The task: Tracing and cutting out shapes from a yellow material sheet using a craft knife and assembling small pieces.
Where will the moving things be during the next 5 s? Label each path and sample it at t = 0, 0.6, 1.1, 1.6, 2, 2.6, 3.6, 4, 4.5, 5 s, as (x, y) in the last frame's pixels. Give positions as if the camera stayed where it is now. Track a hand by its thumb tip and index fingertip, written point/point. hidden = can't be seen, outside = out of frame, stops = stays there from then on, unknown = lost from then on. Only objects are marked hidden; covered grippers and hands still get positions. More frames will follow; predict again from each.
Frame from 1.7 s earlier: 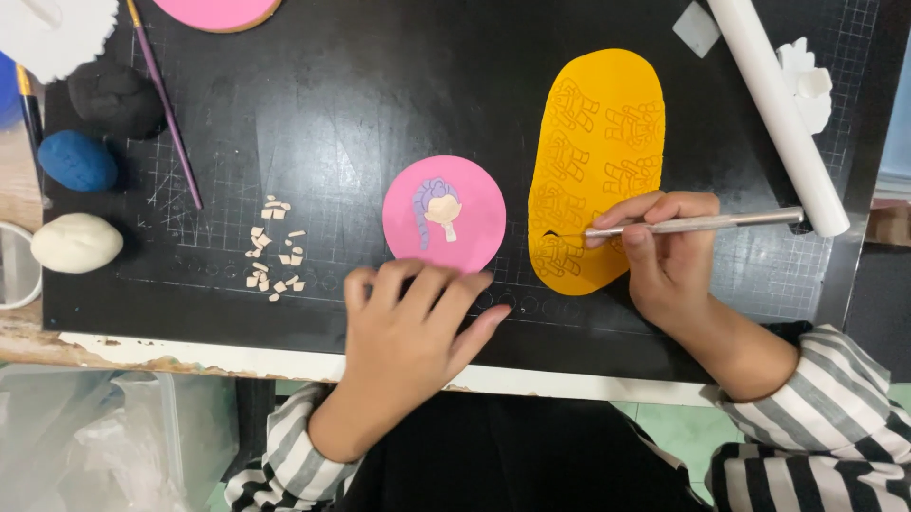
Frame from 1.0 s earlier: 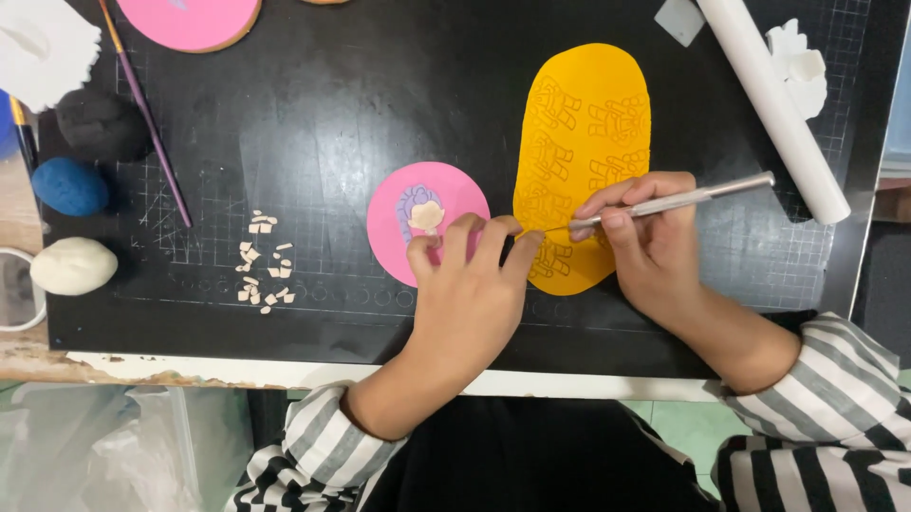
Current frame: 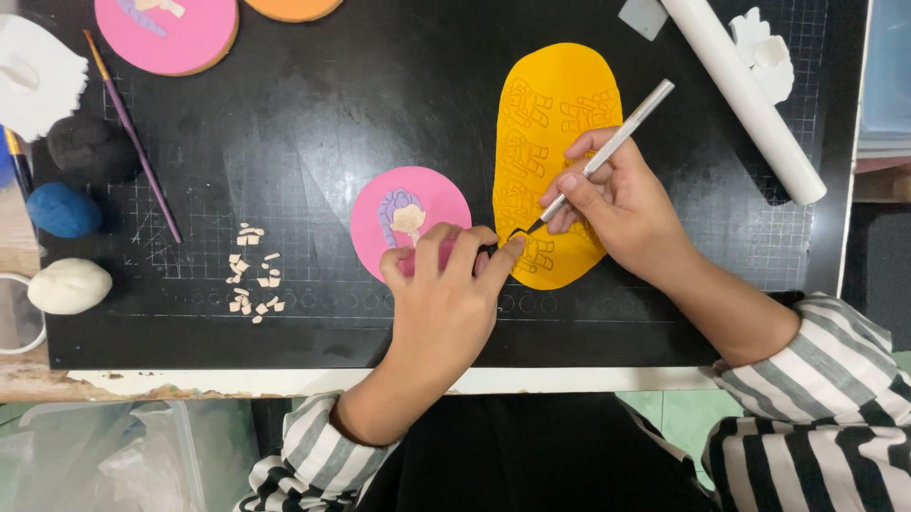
silver craft knife: (599, 158) (592, 194) (548, 218) (539, 241) (545, 250) (556, 252) (489, 243) (486, 244) (491, 245) (496, 247)
small yellow cutout piece: (520, 236) (486, 260) (429, 238) (422, 235) (432, 233) (435, 237) stops
left hand: (480, 264)/(513, 249) (438, 303)/(369, 206) (431, 290)/(381, 213) (439, 287)/(400, 240) (449, 288)/(423, 237) (446, 289)/(423, 240) (415, 277)/(374, 242) (438, 288)/(411, 253) stops
right hand: (571, 178)/(570, 154) (557, 203)/(571, 195) (510, 229)/(521, 218) (498, 246)/(514, 235) (506, 250)/(522, 241) (527, 245)/(523, 234) (450, 260)/(440, 230) (451, 258)/(438, 231) (459, 266)/(439, 233) (466, 275)/(443, 242)

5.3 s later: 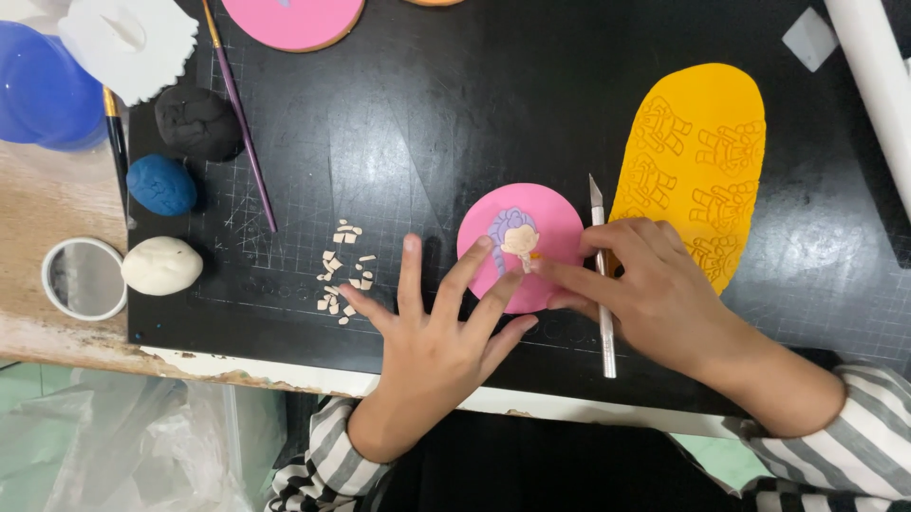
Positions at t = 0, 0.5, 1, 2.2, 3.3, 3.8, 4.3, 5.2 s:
silver craft knife: (602, 276) (602, 276) (607, 280) (669, 453) (772, 301) (759, 288) (738, 287) (716, 296)
left hand: (538, 312)/(515, 267) (536, 312)/(518, 266) (534, 311)/(514, 269) (624, 426)/(639, 412) (626, 460)/(576, 432) (626, 459)/(574, 433) (626, 459)/(572, 434) (633, 464)/(567, 433)
right hand: (559, 299)/(545, 268) (559, 299)/(542, 262) (559, 304)/(541, 261) (626, 419)/(630, 438) (686, 287)/(701, 266) (661, 291)/(701, 272) (649, 288)/(682, 267) (665, 306)/(672, 275)

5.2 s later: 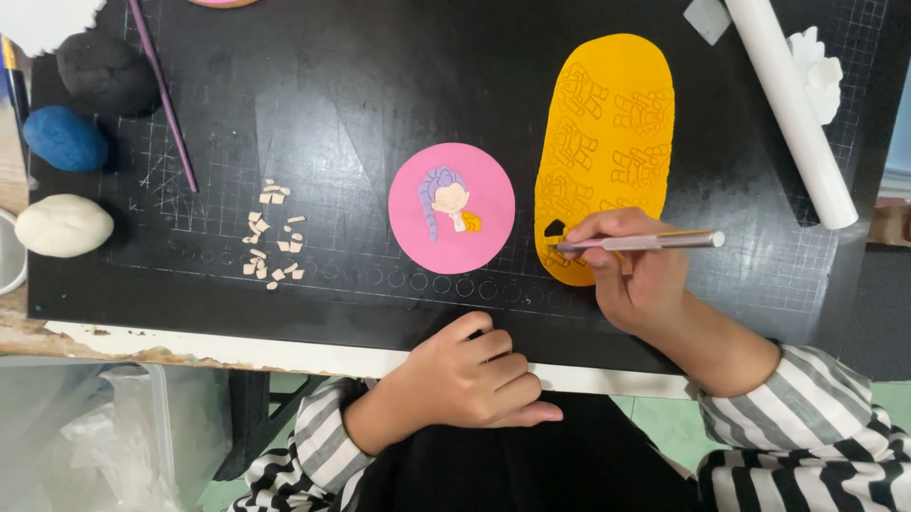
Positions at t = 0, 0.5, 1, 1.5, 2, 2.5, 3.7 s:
silver craft knife: (636, 242) (633, 247) (630, 252) (612, 307) (611, 349) (608, 354) (623, 349)
right hand: (592, 256)/(596, 225) (591, 257)/(593, 224) (589, 260)/(593, 228) (586, 295)/(571, 282) (592, 327)/(586, 322) (591, 348)/(586, 333) (606, 346)/(604, 334)

